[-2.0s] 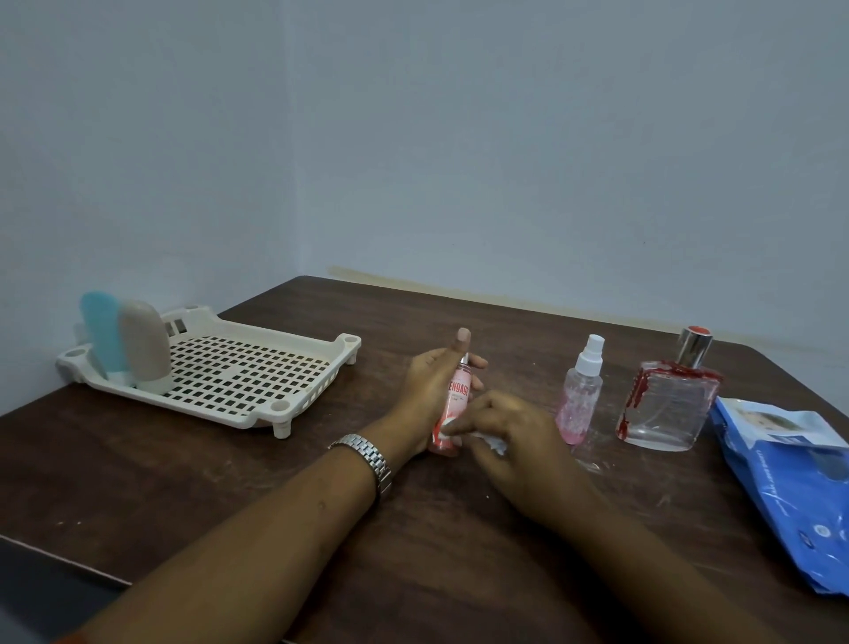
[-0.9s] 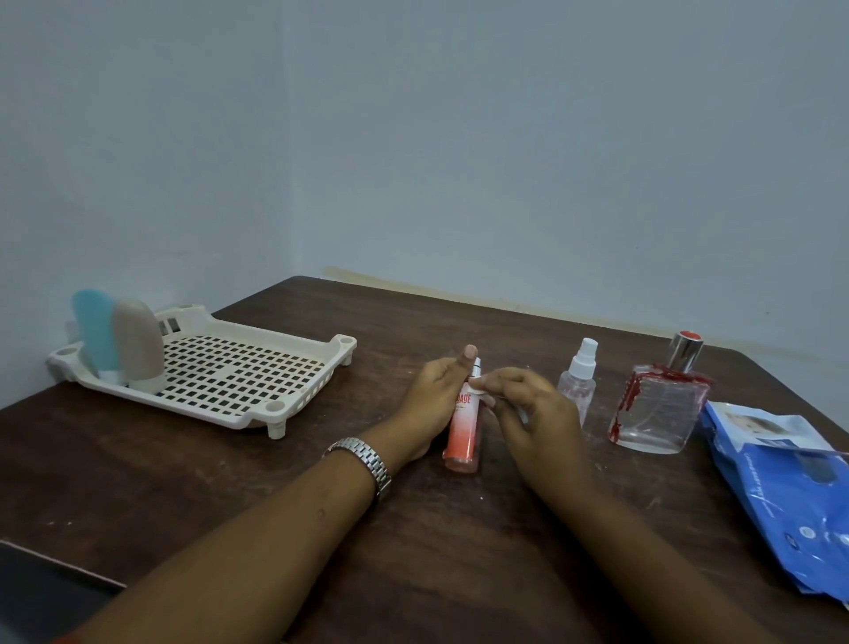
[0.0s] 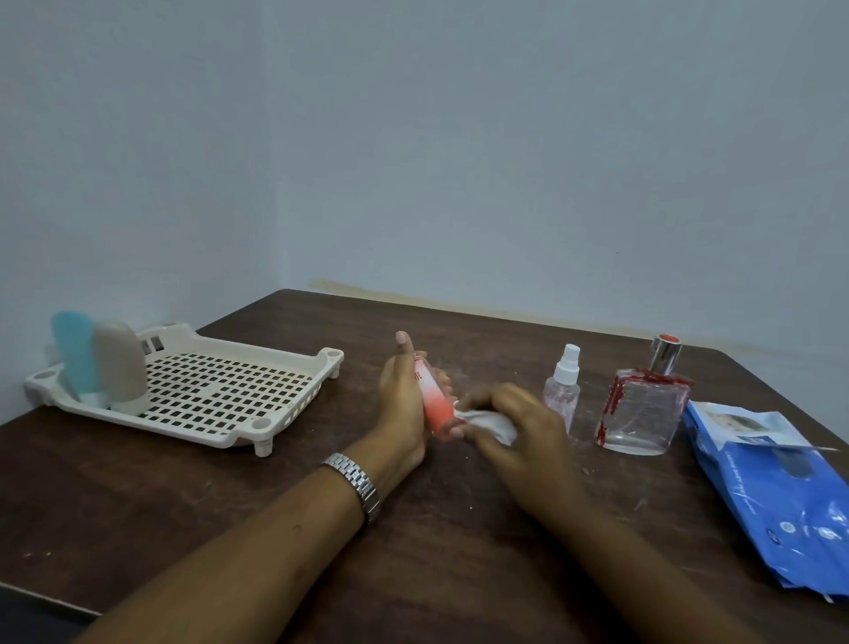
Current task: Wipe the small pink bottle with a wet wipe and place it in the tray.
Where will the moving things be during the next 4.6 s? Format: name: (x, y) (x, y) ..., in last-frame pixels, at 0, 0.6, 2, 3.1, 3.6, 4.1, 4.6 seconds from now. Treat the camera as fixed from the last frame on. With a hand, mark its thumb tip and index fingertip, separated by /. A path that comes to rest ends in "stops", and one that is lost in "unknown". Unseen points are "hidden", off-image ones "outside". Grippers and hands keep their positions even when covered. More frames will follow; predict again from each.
small pink perfume bottle with silver nozzle: (432, 397) (450, 373) (454, 377) (472, 397) (482, 418) (491, 387) (481, 393)
white wet wipe: (491, 425) (512, 408) (513, 405) (485, 383) (506, 400) (512, 372) (518, 392)
left hand: (403, 328)/(428, 356) (439, 333)/(412, 351) (450, 344)/(414, 341) (460, 345)/(499, 350) (498, 369)/(508, 347) (507, 380)/(510, 346) (530, 415)/(509, 379)
right hand: (453, 425)/(456, 409) (476, 389)/(495, 378) (482, 394)/(498, 376) (455, 403)/(476, 339) (469, 394)/(469, 367) (497, 391)/(509, 330) (511, 356)/(486, 344)

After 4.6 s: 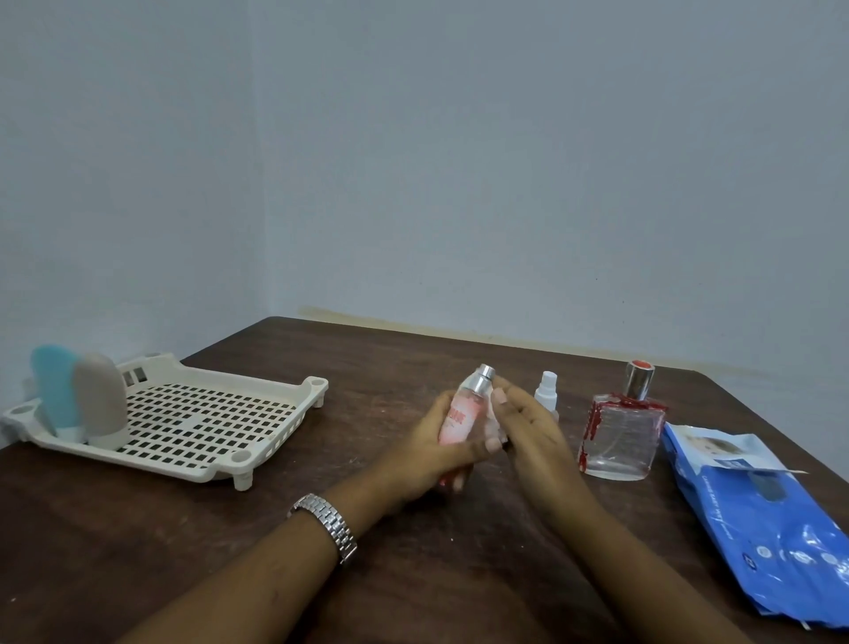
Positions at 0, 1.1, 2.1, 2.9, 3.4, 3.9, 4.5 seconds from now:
small pink perfume bottle with silver nozzle: (460, 424) (458, 447) (449, 432) (447, 442) (446, 427) (445, 422) (447, 419)
white wet wipe: (496, 422) (507, 423) (485, 417) (487, 443) (491, 399) (497, 405) (473, 400)
left hand: (508, 445)/(489, 408) (481, 471)/(486, 385) (456, 445)/(461, 358) (450, 459)/(471, 408) (464, 458)/(480, 414) (465, 456)/(479, 408) (470, 439)/(481, 392)
right hand: (488, 387)/(465, 374) (457, 423)/(488, 398) (479, 419)/(470, 406) (480, 412)/(477, 428) (488, 407)/(487, 383) (487, 394)/(489, 400) (475, 410)/(468, 388)

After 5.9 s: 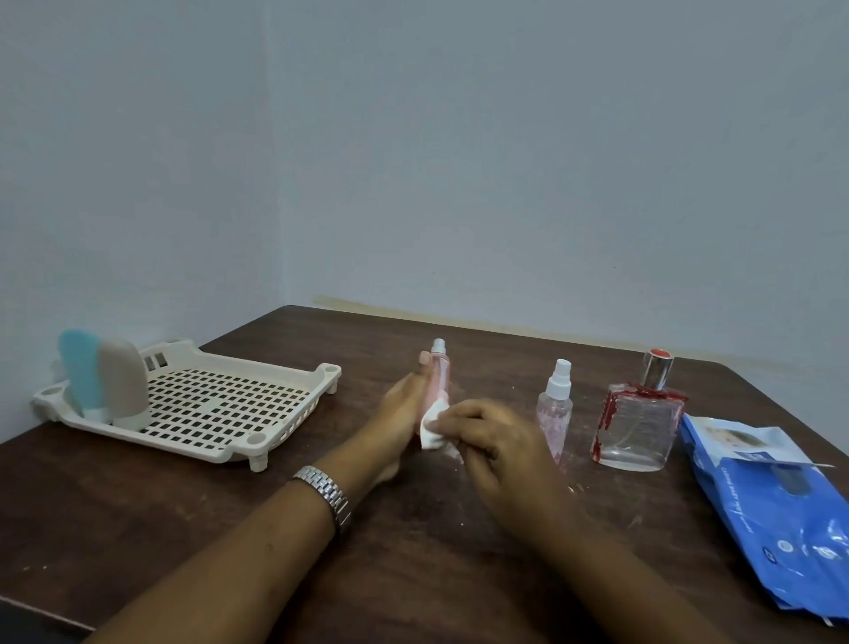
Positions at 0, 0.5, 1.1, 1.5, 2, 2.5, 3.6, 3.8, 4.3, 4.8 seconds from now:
small pink perfume bottle with silver nozzle: (436, 390) (450, 406) (450, 388) (456, 404) (463, 399) (459, 378) (441, 390) (438, 401) (409, 395) (468, 437)
white wet wipe: (435, 426) (475, 399) (449, 430) (476, 408) (488, 417) (484, 414) (504, 409) (503, 405) (441, 451) (489, 403)
left hand: (433, 349)/(456, 389) (458, 357)/(488, 371) (450, 362)/(469, 391) (449, 362)/(476, 372) (466, 359)/(484, 371) (464, 357)/(462, 363) (451, 368)/(443, 365) (433, 380)/(440, 356) (396, 349)/(407, 357) (463, 371)/(496, 391)
right hand: (459, 434)/(427, 418) (445, 425)/(460, 367) (447, 435)/(436, 428) (437, 456)/(460, 366) (441, 449)/(438, 418) (477, 405)/(461, 397) (495, 391)/(488, 412) (504, 395)/(493, 387) (415, 447)/(404, 420) (488, 401)/(476, 382)

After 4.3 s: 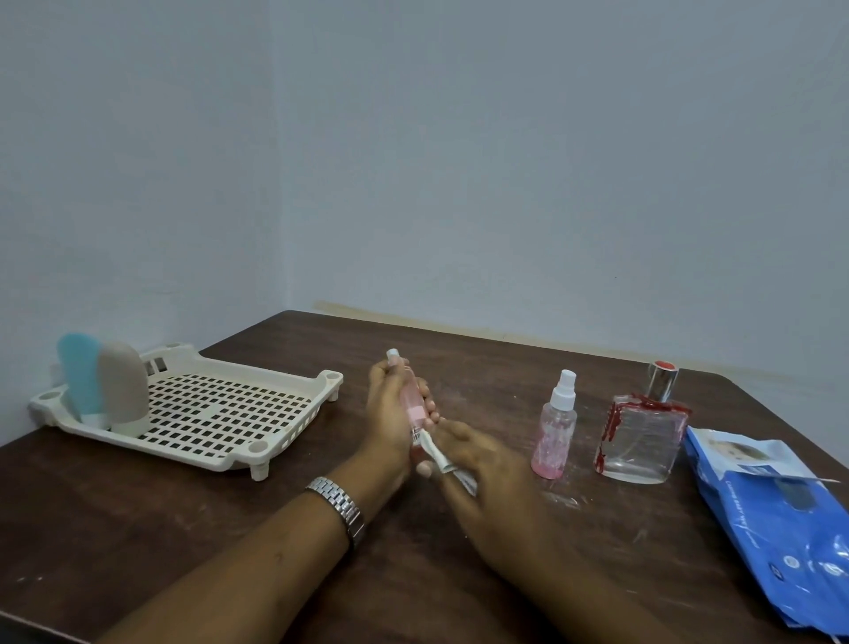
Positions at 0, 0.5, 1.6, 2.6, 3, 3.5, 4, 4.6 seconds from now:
small pink perfume bottle with silver nozzle: (413, 405) (472, 449) (463, 435) (471, 425) (473, 426) (468, 426) (472, 414) (450, 437)
white wet wipe: (446, 463) (494, 414) (504, 414) (519, 416) (512, 419) (506, 416) (502, 421) (476, 447)
left hand: (400, 358)/(411, 366) (467, 382)/(500, 401) (446, 361)/(490, 376) (458, 377)/(486, 406) (472, 381)/(483, 405) (449, 376)/(472, 396) (465, 380)/(484, 405) (442, 364)/(473, 407)
right hand: (419, 459)/(408, 431) (494, 413)/(482, 393) (487, 410)/(479, 392) (495, 402)/(484, 397) (493, 411)/(480, 393) (498, 415)/(481, 399) (487, 411)/(479, 397) (466, 442)/(447, 429)

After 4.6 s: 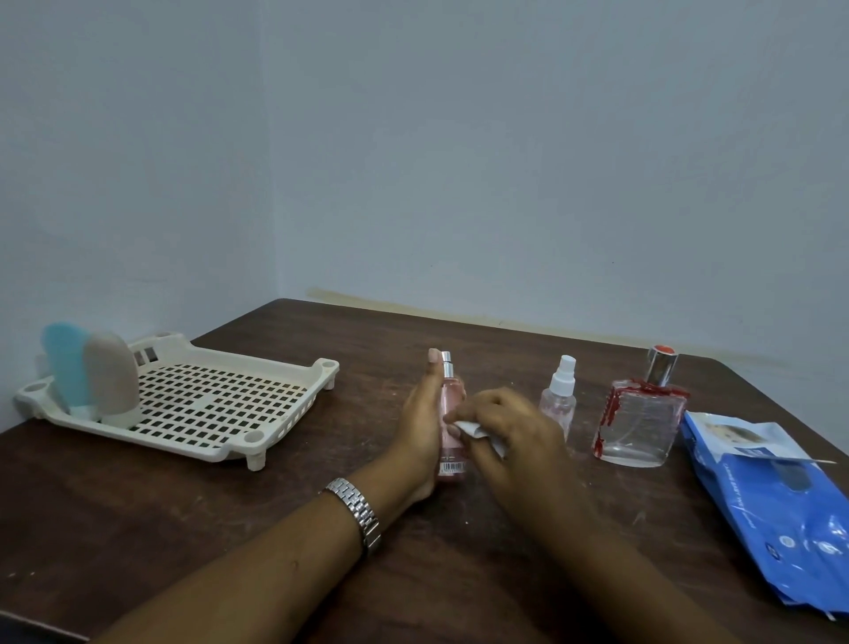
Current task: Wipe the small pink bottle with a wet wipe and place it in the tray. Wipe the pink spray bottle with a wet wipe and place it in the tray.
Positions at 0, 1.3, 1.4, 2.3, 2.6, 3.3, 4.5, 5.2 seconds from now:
small pink perfume bottle with silver nozzle: (450, 424) (449, 433) (450, 429) (414, 398) (387, 411) (155, 393) hidden (154, 385)
white wet wipe: (476, 433) (486, 434) (488, 432) (484, 456) (467, 448) (349, 419) (353, 436) (567, 403)
pink spray bottle with white nozzle: (558, 402) (558, 402) (558, 402) (558, 402) (558, 402) (558, 402) (558, 402) (603, 410)
left hand: (441, 350)/(472, 393) (439, 353)/(466, 395) (439, 351)/(468, 394) (421, 322)/(419, 361) (423, 361)/(389, 391) (184, 355)/(146, 343) (179, 349)/(167, 285) (570, 378)/(577, 358)
right hand: (465, 428)/(446, 415) (481, 430)/(456, 413) (481, 427)/(456, 412) (461, 451)/(459, 455) (447, 446)/(445, 443) (343, 418)/(334, 412) (352, 438)/(339, 438) (574, 420)/(564, 398)

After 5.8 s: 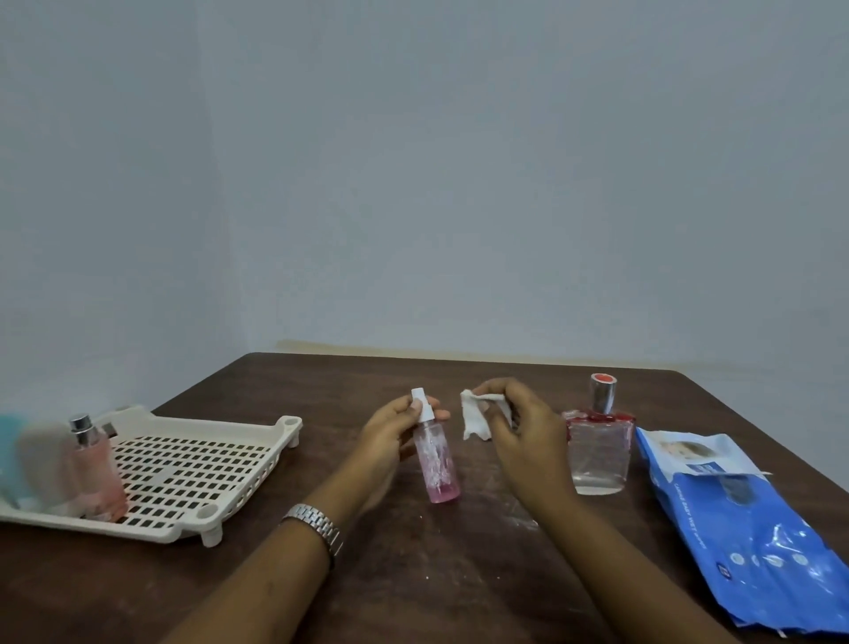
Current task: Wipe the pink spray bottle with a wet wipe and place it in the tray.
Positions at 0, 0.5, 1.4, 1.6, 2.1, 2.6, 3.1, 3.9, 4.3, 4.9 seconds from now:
white wet wipe: (479, 413) (463, 432) (449, 449) (441, 447) (445, 453) (443, 448) (450, 448) (460, 458) (455, 466) (476, 479)
left hand: (419, 402)/(439, 407) (429, 406)/(440, 418) (416, 406)/(438, 411) (414, 406)/(439, 409) (408, 406)/(437, 407) (406, 407)/(436, 408) (405, 407)/(435, 409) (406, 406)/(426, 415) stops
right hand: (482, 400)/(474, 393) (461, 434)/(443, 413) (461, 453)/(433, 436) (453, 450)/(426, 432) (454, 458)/(429, 442) (453, 452)/(427, 435) (455, 448)/(433, 432) (452, 456)/(432, 450) (447, 465)/(427, 459) (461, 477)/(444, 488)

